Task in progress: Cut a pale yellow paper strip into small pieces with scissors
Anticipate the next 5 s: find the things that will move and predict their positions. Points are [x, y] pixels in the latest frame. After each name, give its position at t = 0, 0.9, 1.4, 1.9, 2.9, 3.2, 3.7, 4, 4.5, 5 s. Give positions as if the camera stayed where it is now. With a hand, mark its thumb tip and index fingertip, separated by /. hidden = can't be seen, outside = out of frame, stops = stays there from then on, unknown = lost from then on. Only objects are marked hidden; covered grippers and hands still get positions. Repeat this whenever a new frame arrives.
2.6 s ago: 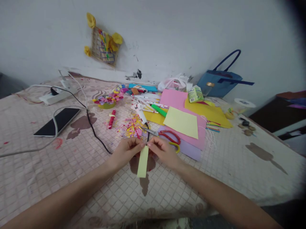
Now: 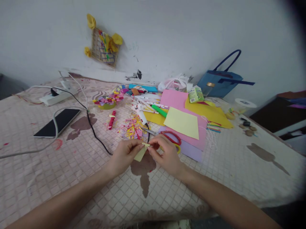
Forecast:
pale yellow paper strip: [141, 153] [146, 146] [138, 162] [142, 151] [146, 158] [145, 159] [146, 153] [146, 154] [146, 153] [148, 154]
left hand: [145, 146]/[148, 148] [148, 149]/[148, 145] [146, 150]/[147, 157] [147, 145]/[145, 150] [147, 150]/[149, 147] [148, 148]/[148, 146] [144, 144]/[145, 141] stops
right hand: [151, 148]/[149, 146] [152, 147]/[150, 149] [152, 152]/[148, 154] [148, 146]/[150, 148] [149, 145]/[150, 143] [148, 146]/[149, 143] [148, 145]/[150, 150] stops

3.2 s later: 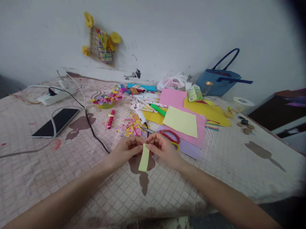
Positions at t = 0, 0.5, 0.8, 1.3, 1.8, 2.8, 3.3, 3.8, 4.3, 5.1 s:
left hand: [146, 147]/[147, 145] [143, 143]/[143, 140] [142, 142]/[143, 141] [142, 143]/[143, 142] [143, 143]/[144, 143] [145, 145]/[146, 145] stops
right hand: [147, 145]/[148, 142] [147, 144]/[149, 149] [146, 144]/[149, 149] [147, 144]/[149, 148] [147, 143]/[150, 148] [148, 143]/[151, 146] [148, 143]/[150, 143] [150, 142]/[150, 144] [149, 143]/[149, 145] [147, 145]/[150, 148]

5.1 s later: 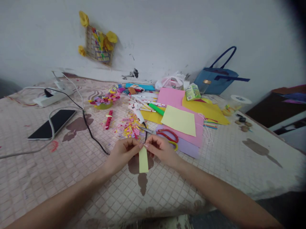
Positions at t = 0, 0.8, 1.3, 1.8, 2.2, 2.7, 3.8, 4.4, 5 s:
pale yellow paper strip: [143, 160] [142, 155] [143, 154] [143, 155] [145, 160] [143, 159] [143, 153] [140, 148] [142, 146]
left hand: [144, 145]/[142, 151] [142, 142]/[143, 147] [143, 143]/[143, 147] [145, 145]/[142, 149] [146, 148]/[144, 152] [146, 147]/[142, 154] [142, 144]/[145, 146] [141, 144]/[145, 143] [142, 147]/[145, 143]

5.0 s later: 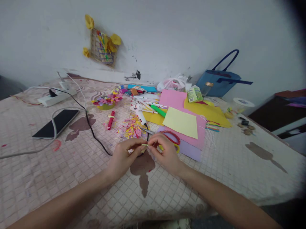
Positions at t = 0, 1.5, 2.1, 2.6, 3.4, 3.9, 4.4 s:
pale yellow paper strip: [144, 147] [146, 146] [144, 140] [146, 140] [146, 142] [146, 151] [146, 150]
left hand: [144, 148]/[147, 144] [143, 149]/[145, 153] [146, 146]/[145, 151] [147, 149]/[145, 155] [149, 150]/[146, 154] [147, 149]/[145, 152] [145, 148]/[145, 150]
right hand: [150, 146]/[149, 147] [150, 149]/[146, 152] [151, 150]/[147, 146] [147, 147]/[152, 150] [147, 147]/[147, 146] [152, 148]/[143, 148] [153, 149]/[143, 147]

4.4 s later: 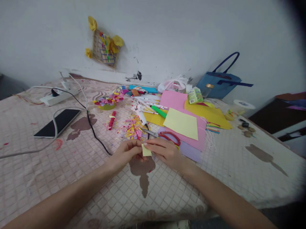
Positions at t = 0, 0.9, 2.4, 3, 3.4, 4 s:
right hand: [153, 150]/[144, 147] [149, 144]/[149, 143] [150, 152]/[140, 144] [153, 147]/[142, 142] [148, 146]/[150, 148] [149, 143]/[149, 151]

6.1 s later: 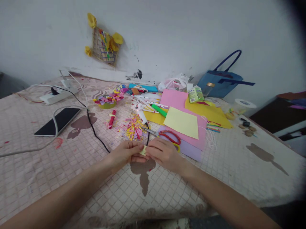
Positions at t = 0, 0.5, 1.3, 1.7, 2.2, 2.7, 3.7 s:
pale yellow paper strip: [143, 151] [145, 147] stops
left hand: [146, 147]/[150, 151] [144, 148]/[150, 142] [144, 148]/[146, 147] [144, 148]/[146, 150] [146, 149]/[148, 148] [141, 137]/[146, 146] [148, 149]/[146, 150]
right hand: [148, 155]/[146, 154] [149, 146]/[151, 142] [152, 148]/[150, 148] [152, 148]/[150, 151] [152, 148]/[150, 151] [155, 150]/[149, 152] [148, 146]/[150, 146]

